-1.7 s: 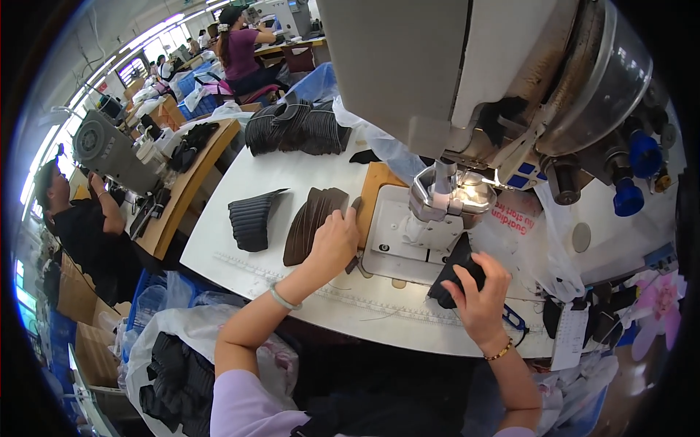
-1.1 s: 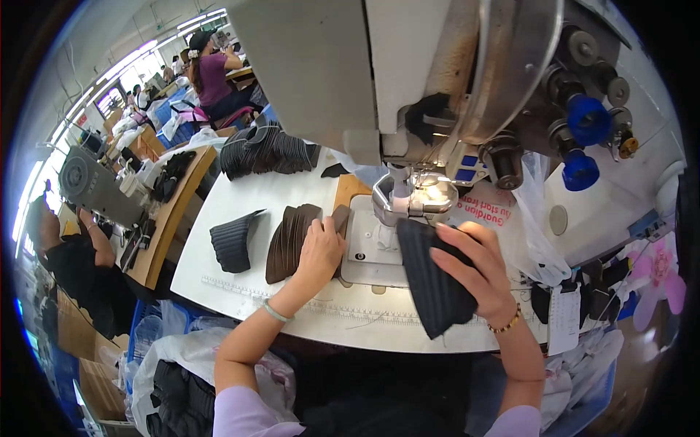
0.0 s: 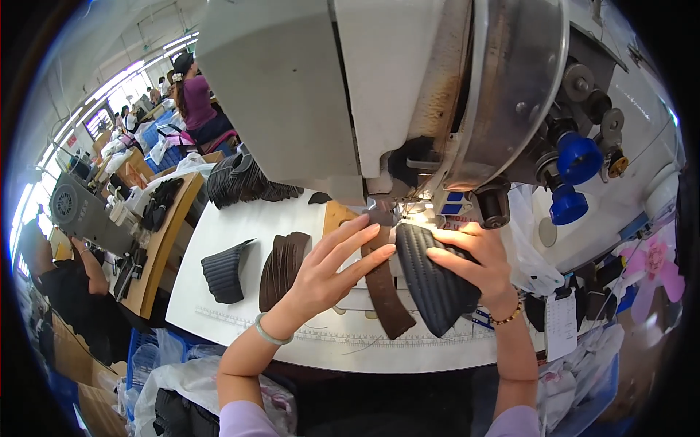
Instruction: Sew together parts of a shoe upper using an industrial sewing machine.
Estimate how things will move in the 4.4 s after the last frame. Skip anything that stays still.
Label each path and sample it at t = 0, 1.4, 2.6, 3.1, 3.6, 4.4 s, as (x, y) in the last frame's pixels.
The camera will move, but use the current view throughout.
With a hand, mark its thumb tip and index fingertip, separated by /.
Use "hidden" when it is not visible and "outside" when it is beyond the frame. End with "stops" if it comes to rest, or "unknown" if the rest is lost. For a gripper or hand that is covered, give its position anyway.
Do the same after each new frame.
black ribbed shoe panel: (435, 280) (444, 270) (439, 261) (431, 259) (431, 255) (425, 250)
curved brown leather strip: (383, 284) (413, 290) (418, 291) (419, 293) (418, 288) (411, 280)
left hand: (358, 264)/(389, 250) (378, 266)/(410, 243) (385, 265)/(401, 240) (384, 269)/(400, 250) (385, 266)/(400, 246) (379, 276)/(402, 256)
right hand: (453, 269)/(441, 247) (436, 272)/(434, 250) (440, 273)/(444, 258) (433, 273)/(444, 276) (430, 275)/(436, 270) (426, 272)/(426, 262)

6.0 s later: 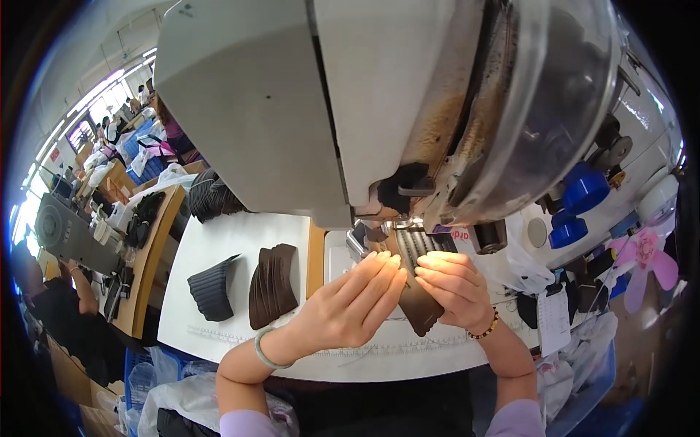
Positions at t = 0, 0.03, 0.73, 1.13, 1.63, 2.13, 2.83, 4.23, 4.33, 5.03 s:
black ribbed shoe panel: (422, 249) (422, 250) (419, 242) (408, 242) (407, 244) (407, 254) (402, 252) (426, 248) stops
curved brown leather strip: (411, 291) (412, 291) (400, 278) (402, 289) (400, 285) (393, 264) (387, 248) (387, 238) stops
left hand: (380, 291)/(392, 271) (378, 290)/(393, 271) (372, 272)/(387, 253) (369, 283)/(397, 263) (369, 283)/(392, 262) (376, 267)/(384, 245) (387, 280)/(394, 274) (376, 270)/(391, 261) (376, 269)/(391, 261) (374, 267)/(389, 253)
right hand: (425, 292)/(416, 279) (425, 292)/(417, 279) (414, 279)/(407, 268) (412, 274)/(405, 263) (423, 277)/(410, 267) (416, 267)/(409, 262) (407, 271)/(405, 263) (416, 272)/(433, 240) (418, 272)/(434, 243) (417, 260)/(434, 229)

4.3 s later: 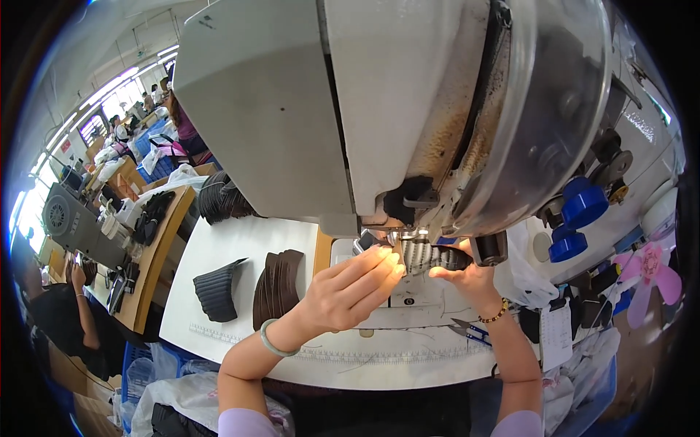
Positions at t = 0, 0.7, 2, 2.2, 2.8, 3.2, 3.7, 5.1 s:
black ribbed shoe panel: (433, 257) (431, 255) (440, 251) (457, 263) (364, 348) (213, 286) (212, 292) (212, 292)
curved brown leather strip: (394, 245) (390, 246) hidden hidden (362, 304) hidden hidden hidden
black ribbed shoe panel: hidden hidden hidden hidden hidden hidden (468, 242) (417, 292)
left hand: (379, 276)/(394, 268) (377, 274)/(392, 261) (380, 259)/(382, 248) (373, 258)/(377, 242) (331, 363)/(330, 357) (200, 282)/(180, 282) (268, 284)/(258, 273) (367, 295)/(370, 286)
right hand: (421, 280)/(438, 252) (420, 268)/(438, 239) (451, 233)/(455, 216) (460, 230)/(453, 216) (423, 355)/(420, 337) (446, 222)/(455, 194) (472, 261)/(480, 246) (406, 280)/(411, 258)

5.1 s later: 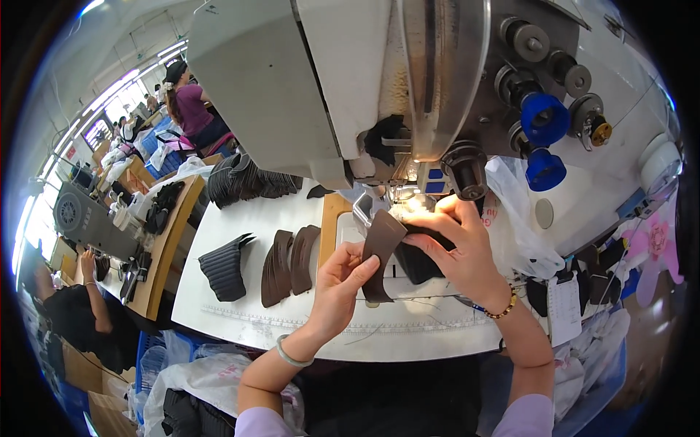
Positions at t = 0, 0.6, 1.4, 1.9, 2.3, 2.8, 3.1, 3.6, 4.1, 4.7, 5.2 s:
black ribbed shoe panel: (421, 256) (418, 236) (429, 260) (430, 258) (434, 257) (436, 255) (438, 255) (427, 237) (427, 233) (418, 226) (416, 238)
curved brown leather strip: (380, 251) (373, 260) (398, 273) (400, 276) (405, 272) (408, 271) (413, 269) (397, 253) (422, 268) (414, 264) (402, 270)
left hand: (373, 260)/(376, 252) (367, 248)/(366, 217) (370, 255)/(389, 234) (362, 255)/(391, 224) (361, 247)/(392, 216) (365, 246)/(395, 216) (374, 245)/(395, 217) (366, 244)/(378, 221) (379, 257)/(401, 236) (380, 249)/(397, 224) (375, 265)/(394, 239)
right hand: (409, 244)/(413, 221) (433, 253)/(417, 229) (432, 257)/(419, 237) (433, 258)/(419, 236) (426, 257)/(425, 231) (429, 256)/(428, 238) (428, 257)/(426, 240) (428, 255)/(427, 252) (432, 260)/(425, 249) (423, 254)/(418, 239) (421, 255)/(418, 244)

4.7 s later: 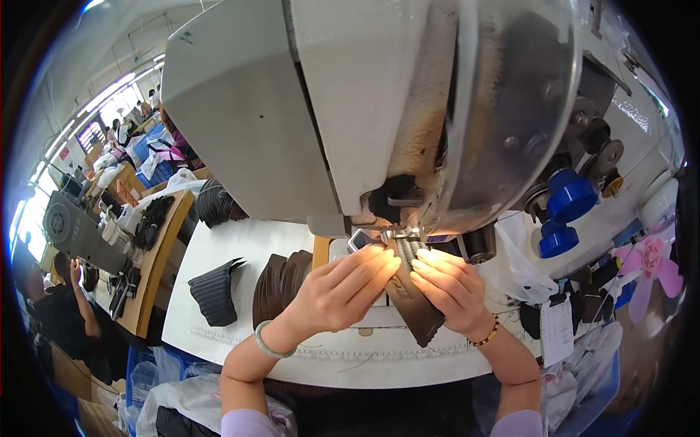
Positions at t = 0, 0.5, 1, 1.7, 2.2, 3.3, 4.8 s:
curved brown leather strip: (409, 299) (398, 306) (405, 305) (405, 294) (396, 284) (393, 271) (387, 249)
left hand: (374, 284)/(393, 260) (370, 300)/(390, 276) (378, 301)/(392, 279) (370, 290)/(392, 268) (371, 283)/(394, 263) (367, 278)/(387, 261) (381, 289)/(394, 274)
right hand: (418, 288)/(414, 274) (416, 290)/(414, 279) (417, 294)/(413, 283) (419, 284)/(410, 271) (420, 276)/(408, 268) (416, 271)/(407, 258) (422, 281)/(431, 251)

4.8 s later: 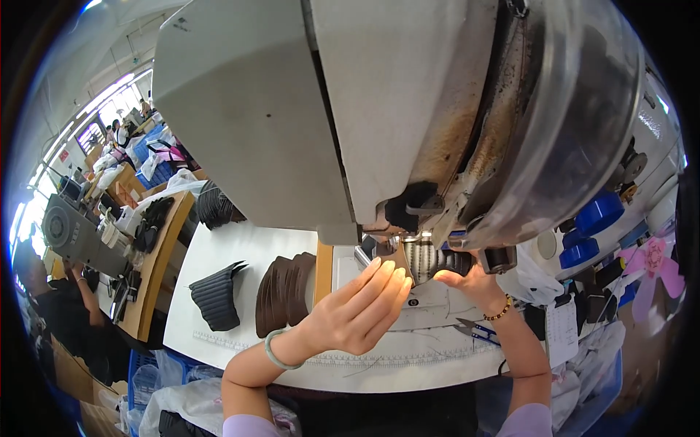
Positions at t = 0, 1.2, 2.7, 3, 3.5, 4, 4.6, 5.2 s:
black ribbed shoe panel: (435, 261) (451, 252) (353, 350) (210, 303) (220, 292) (218, 300) stops
curved brown leather strip: (396, 253) hidden (344, 300) hidden hidden hidden hidden hidden
black ribbed shoe panel: hidden hidden (471, 223) (471, 223) (466, 217) (493, 261) (429, 300) (432, 288)
curved brown leather strip: hidden hidden hidden hidden hidden (301, 282) (388, 297) (369, 290)
left hand: (390, 294)/(403, 279) (387, 266)/(392, 256) (320, 355)/(316, 347) (189, 299)/(189, 302) (204, 283)/(181, 274) (308, 277)/(291, 270) (393, 298)/(408, 299) (372, 282)/(359, 257)
right hand: (431, 285)/(439, 254) (434, 249)/(438, 238) (414, 363)/(400, 345) (468, 291)/(460, 276) (467, 249)/(465, 231) (506, 275)/(539, 237) (432, 286)/(436, 266) (434, 287)/(430, 270)

